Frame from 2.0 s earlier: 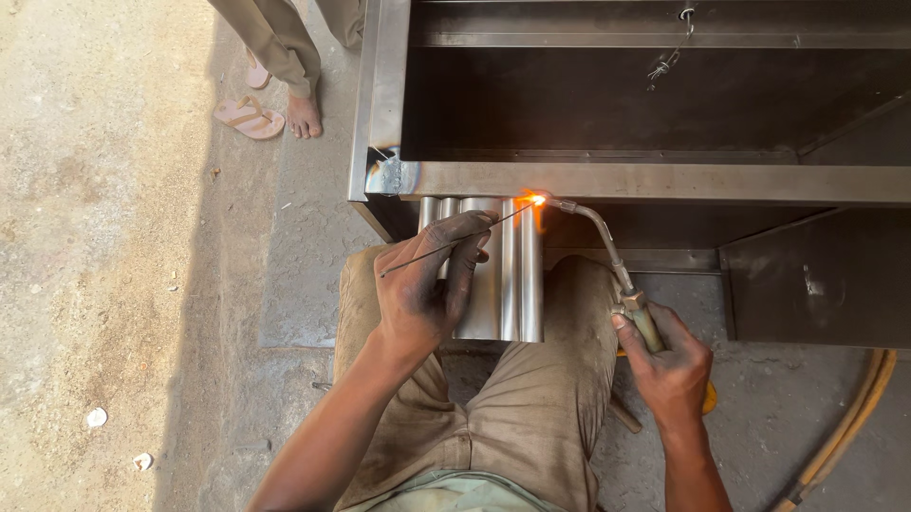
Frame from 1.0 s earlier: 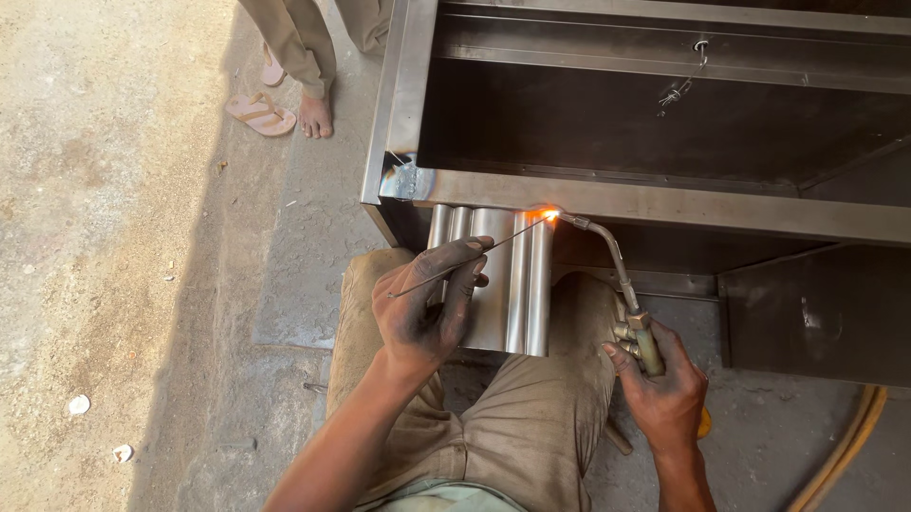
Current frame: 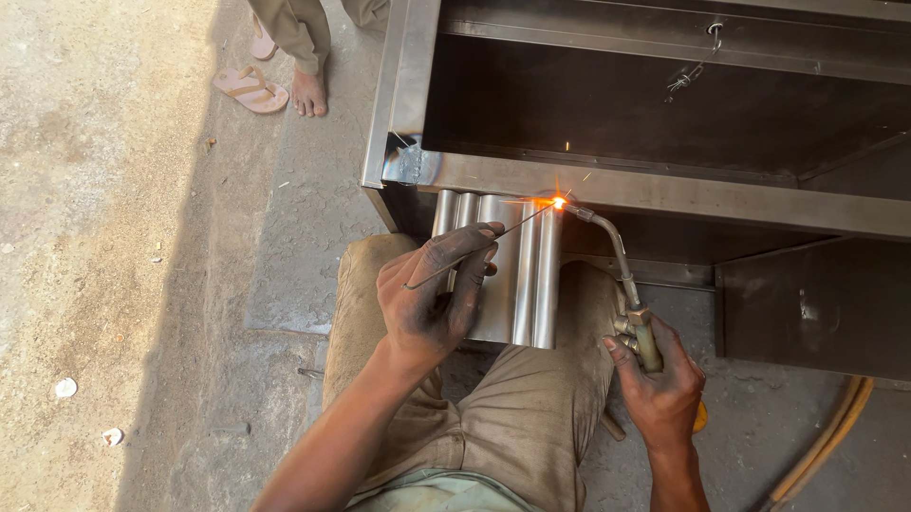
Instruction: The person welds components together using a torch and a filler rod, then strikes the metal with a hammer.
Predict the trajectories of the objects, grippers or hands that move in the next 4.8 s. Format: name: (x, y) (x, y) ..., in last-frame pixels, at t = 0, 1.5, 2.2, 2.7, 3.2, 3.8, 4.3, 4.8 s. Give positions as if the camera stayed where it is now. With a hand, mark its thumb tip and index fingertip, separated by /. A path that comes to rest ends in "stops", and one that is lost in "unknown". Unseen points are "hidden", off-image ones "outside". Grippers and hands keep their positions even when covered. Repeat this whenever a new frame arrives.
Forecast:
left hand: (485, 246)/(485, 234) (495, 256)/(494, 236) (494, 259)/(494, 233) (491, 263)/(495, 235) (490, 261)/(495, 234) (487, 264)/(494, 239) (492, 259)/(496, 247) (492, 257)/(492, 245)

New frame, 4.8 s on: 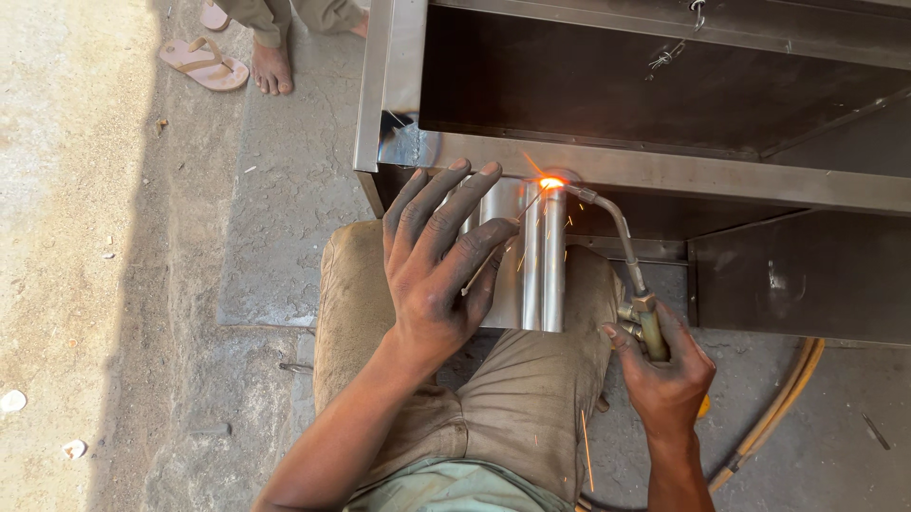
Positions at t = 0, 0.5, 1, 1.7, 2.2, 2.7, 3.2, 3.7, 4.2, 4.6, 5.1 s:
gas welding torch: (643, 303) (629, 298) (644, 301) (627, 295) (624, 291) (625, 293) (625, 293) (625, 293) (627, 292) (715, 218) (604, 243)
thin filler rod: (505, 239) (474, 226) (480, 247) (529, 236) (536, 233) (536, 229) (540, 227) (547, 226) (373, 249) (230, 248) (332, 228)
left hand: (508, 241)/(509, 227) (465, 233)/(458, 230) (462, 261)/(449, 263) (513, 239)/(540, 222) (526, 233)/(547, 219) (532, 226)/(547, 211) (530, 231)/(555, 211) (535, 231)/(561, 207) (342, 264)/(311, 263) (196, 293)/(160, 292) (306, 255)/(291, 247)
right hand: (610, 329)/(646, 300) (602, 326)/(635, 295) (616, 329)/(649, 297) (611, 316)/(634, 291) (607, 313)/(624, 298) (605, 316)/(626, 301) (604, 319)/(626, 300) (605, 319)/(626, 300) (609, 318)/(632, 301) (700, 243)/(725, 212) (602, 263)/(616, 231)

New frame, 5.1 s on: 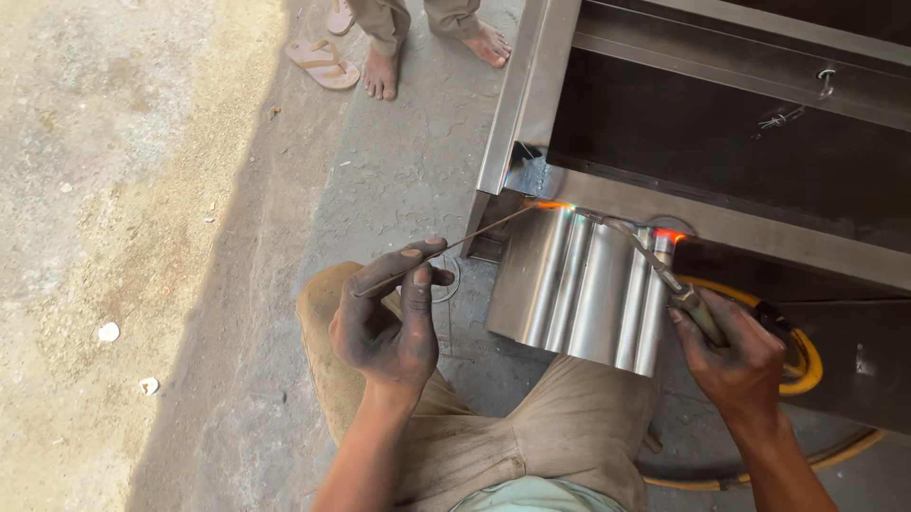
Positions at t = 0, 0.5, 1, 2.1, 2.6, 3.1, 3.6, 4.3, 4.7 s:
gas welding torch: (683, 297) (712, 325) (696, 323) (699, 312) (702, 313) (777, 332) (878, 257) (598, 169) (505, 299)
thin filler rod: (447, 247) (498, 243) (499, 243) (513, 242) (517, 243) (481, 309) outside (837, 251) (694, 293)
wooden-handled hammer: (651, 439) hidden hidden hidden hidden hidden hidden (673, 448) (659, 409)
left hand: (420, 267)/(410, 259) (489, 253)/(484, 244) (484, 260)/(482, 247) (504, 254)/(509, 239) (505, 258)/(512, 238) (506, 293)/(513, 281) (807, 354)/(835, 353) (737, 261)/(771, 237) (626, 313)/(668, 291)
right hand: (677, 316)/(698, 288) (708, 343)/(732, 316) (694, 339)/(716, 316) (692, 329)/(715, 307) (693, 330)/(717, 306) (737, 334)/(770, 317) (887, 338)/outside (652, 438)/(666, 438) unknown

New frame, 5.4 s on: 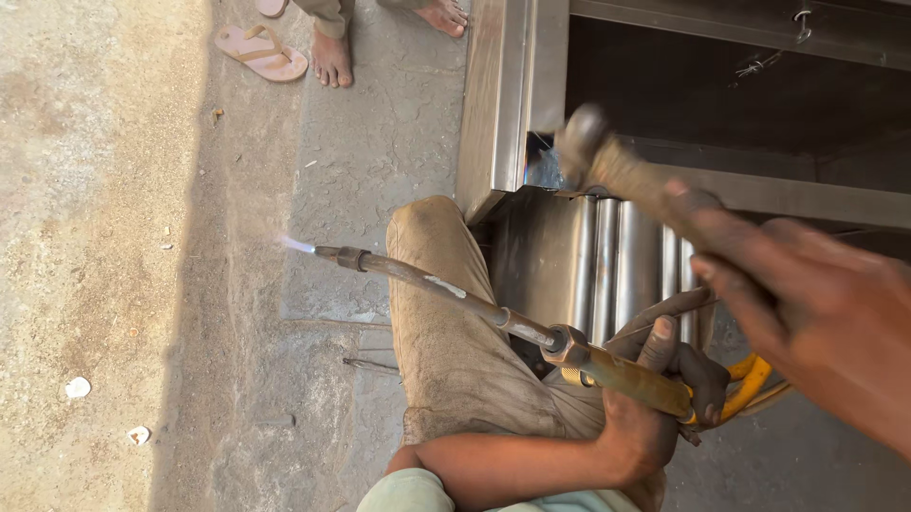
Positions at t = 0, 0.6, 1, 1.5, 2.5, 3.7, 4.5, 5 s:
gas welding torch: (567, 347) (563, 353) (556, 352) (533, 281) (747, 241) (760, 258) (727, 284) (730, 290)
thin filler rod: (719, 289) (731, 288) (730, 292) (760, 262) (850, 343) (450, 211) (523, 236) (522, 233)
wooden-handled hammer: (669, 203) (638, 205) (652, 196) (779, 405) hidden hidden hidden hidden
left hand: (657, 319)/(702, 297) (659, 325)/(704, 302) (658, 330)/(702, 304) (683, 281)/(729, 299) (792, 337)/(822, 341) (449, 210)/(455, 191) (514, 249)/(514, 232) (522, 244)/(518, 231)
right hand: (688, 261)/(661, 176) (679, 269)/(656, 190) (685, 274)/(666, 196) (741, 388)/(759, 382) outside (753, 285)/(777, 253) (722, 300)/(743, 280) (722, 300)/(742, 277)

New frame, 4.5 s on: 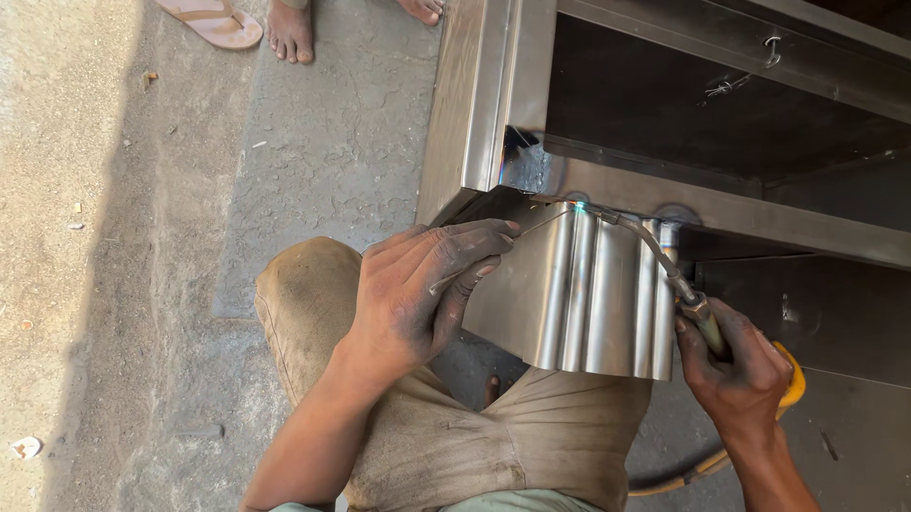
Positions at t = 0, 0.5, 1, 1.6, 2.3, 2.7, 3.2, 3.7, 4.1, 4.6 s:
thin filler rod: (501, 247) (501, 244) (510, 250) (517, 253) (520, 255) (520, 256) (517, 255) stops
left hand: (490, 261)/(492, 242) (499, 256)/(496, 241) (508, 265)/(504, 247) (513, 272)/(510, 247) (515, 273)/(510, 258) (515, 272)/(508, 259) (515, 272)/(505, 256) (508, 269)/(503, 253) (512, 266)/(506, 250) (504, 265)/(505, 247)

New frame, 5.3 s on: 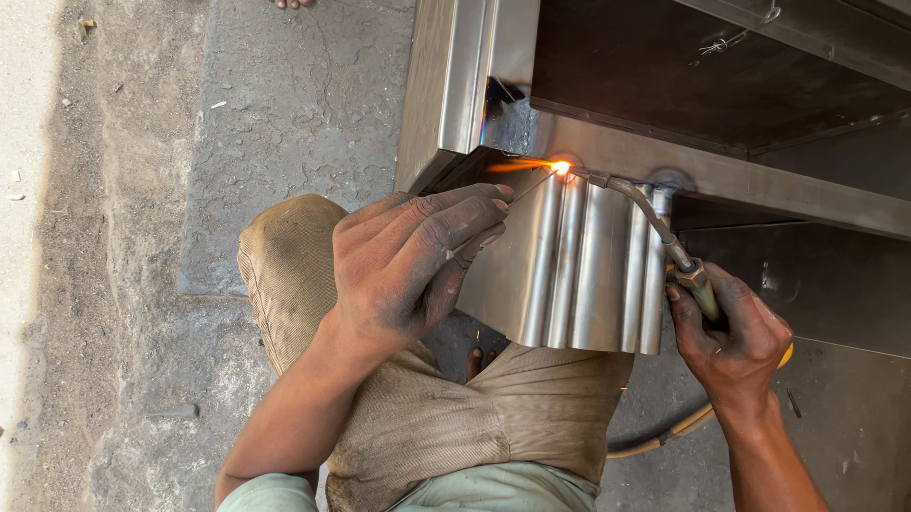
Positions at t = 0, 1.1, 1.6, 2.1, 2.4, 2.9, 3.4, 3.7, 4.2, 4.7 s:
left hand: (488, 229)/(490, 211) (500, 228)/(493, 210) (483, 227)/(472, 214) (478, 223)/(472, 211) (481, 221)/(476, 210) (488, 223)/(481, 210) (485, 222)/(478, 210) (481, 221)/(478, 209) (474, 216)/(468, 202) (476, 221)/(455, 204)

